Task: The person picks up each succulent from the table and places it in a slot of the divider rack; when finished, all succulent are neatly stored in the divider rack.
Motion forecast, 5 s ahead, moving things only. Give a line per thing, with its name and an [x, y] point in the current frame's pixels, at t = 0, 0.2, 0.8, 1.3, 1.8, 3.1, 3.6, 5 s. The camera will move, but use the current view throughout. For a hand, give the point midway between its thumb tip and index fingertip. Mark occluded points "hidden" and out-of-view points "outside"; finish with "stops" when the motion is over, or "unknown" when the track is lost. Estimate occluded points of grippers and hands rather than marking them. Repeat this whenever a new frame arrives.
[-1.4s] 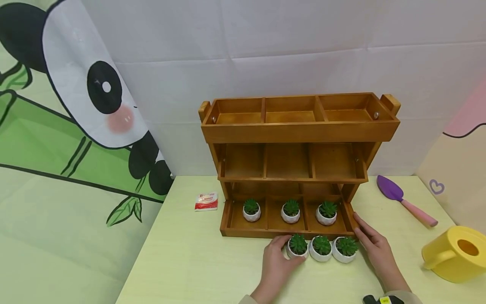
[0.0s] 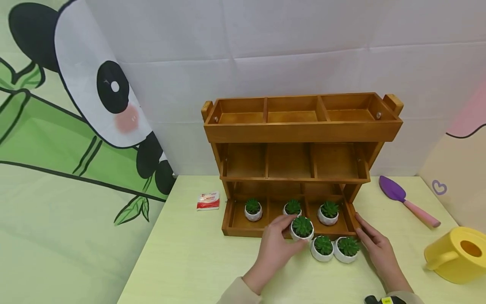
succulent in white pot: [302, 229] [306, 218] [322, 194] [335, 170] [343, 160] [346, 159] [344, 164] [343, 167]
left hand: [295, 227] [299, 217] [315, 193] [329, 170] [336, 161] [336, 163] [338, 164] [332, 173]

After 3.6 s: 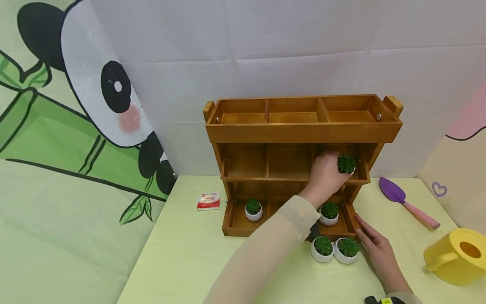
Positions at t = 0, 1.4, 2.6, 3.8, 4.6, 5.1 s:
left hand: [338, 165] [332, 174] [320, 215] [313, 245] [319, 249] [319, 249]

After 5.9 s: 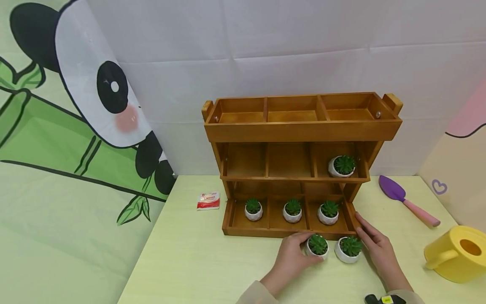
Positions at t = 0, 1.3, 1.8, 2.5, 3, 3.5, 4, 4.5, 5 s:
succulent in white pot: [317, 247] [298, 200] [293, 173] [293, 163] [292, 164] stops
left hand: [312, 244] [293, 198] [288, 173] [288, 162] [288, 164] [288, 163] [288, 164] [285, 165] [280, 168]

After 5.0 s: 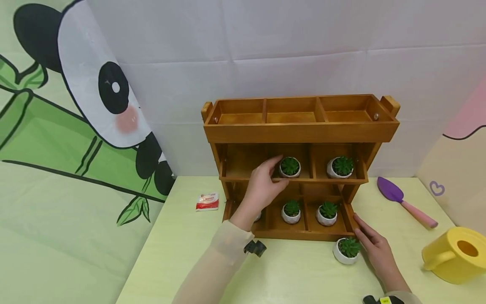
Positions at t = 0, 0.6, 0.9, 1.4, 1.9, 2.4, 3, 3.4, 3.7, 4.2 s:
left hand: [279, 169] [277, 189] [288, 207] [308, 236] [325, 248] [332, 250] [338, 251] [345, 252] [349, 253] [345, 251]

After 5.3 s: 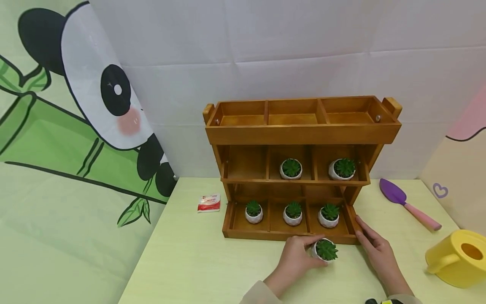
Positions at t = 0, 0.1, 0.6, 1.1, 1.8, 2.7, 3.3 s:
succulent in white pot: [324, 251] [322, 249] [300, 231] [276, 209] [253, 174] [248, 165] [244, 165]
left hand: [319, 248] [315, 246] [295, 229] [271, 207] [247, 173] [244, 164] [241, 164]

